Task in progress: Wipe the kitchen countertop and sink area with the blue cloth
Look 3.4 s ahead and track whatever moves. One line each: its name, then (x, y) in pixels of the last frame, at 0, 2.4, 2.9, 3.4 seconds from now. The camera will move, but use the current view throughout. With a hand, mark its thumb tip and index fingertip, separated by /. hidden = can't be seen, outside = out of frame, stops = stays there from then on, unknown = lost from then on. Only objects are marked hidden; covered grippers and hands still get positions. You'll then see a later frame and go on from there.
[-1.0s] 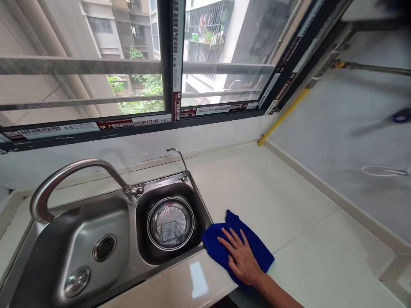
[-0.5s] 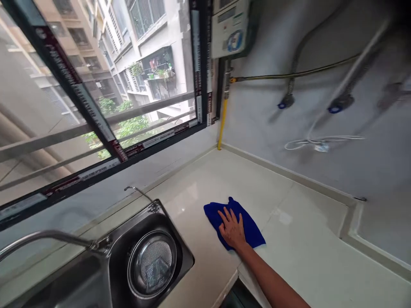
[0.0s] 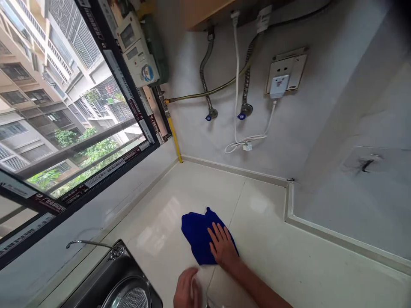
blue cloth: (207, 237) (254, 195) (252, 192) (260, 230)
left hand: (193, 282)/(196, 271) (276, 196)/(279, 188) (276, 194)/(278, 186) (278, 254)/(286, 241)

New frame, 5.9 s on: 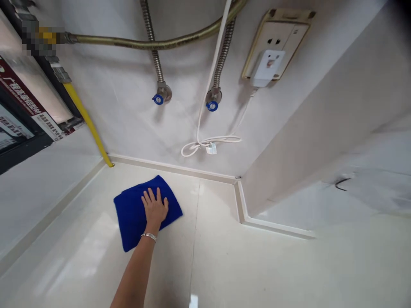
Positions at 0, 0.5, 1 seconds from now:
blue cloth: (146, 210) (204, 255) outside
left hand: (164, 199)/(157, 189) (225, 259)/(227, 238) outside/(216, 298)

